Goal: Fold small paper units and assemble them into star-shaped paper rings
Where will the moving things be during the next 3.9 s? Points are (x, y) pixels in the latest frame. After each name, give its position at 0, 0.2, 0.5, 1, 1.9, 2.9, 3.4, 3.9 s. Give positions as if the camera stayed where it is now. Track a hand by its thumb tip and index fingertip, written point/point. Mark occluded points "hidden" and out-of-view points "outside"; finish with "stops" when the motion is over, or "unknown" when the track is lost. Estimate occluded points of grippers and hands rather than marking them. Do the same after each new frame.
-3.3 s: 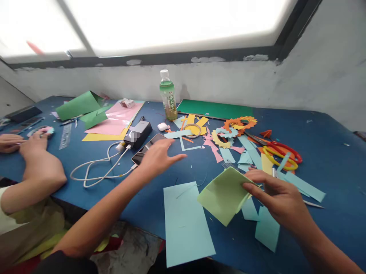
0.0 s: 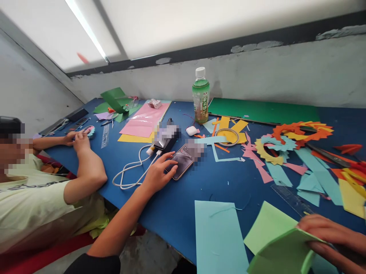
light green folded paper: hidden (280, 248) (280, 258) outside outside (233, 224) (283, 206) (313, 217)
scissors with red and yellow handles: (349, 167) (349, 167) (349, 167) (349, 167) (349, 167) (351, 169) outside outside
left hand: (176, 166)/(178, 164) (185, 169)/(181, 154) (194, 163)/(184, 141) outside outside (222, 223)/(221, 219) (272, 211)/(261, 208) (310, 226)/(290, 218)

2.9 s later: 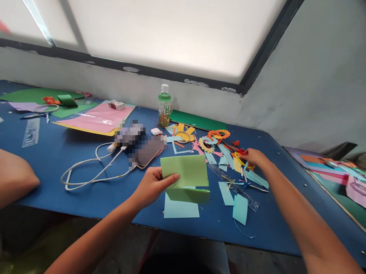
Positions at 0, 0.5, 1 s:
light green folded paper: (186, 177) (207, 158) (218, 162)
scissors with red and yellow handles: (239, 155) (249, 142) (258, 155)
left hand: (179, 175)/(179, 179) (202, 159)/(199, 164) (216, 164)/(211, 167)
right hand: (239, 155)/(242, 154) (247, 147)/(253, 142) (240, 160)/(242, 160)

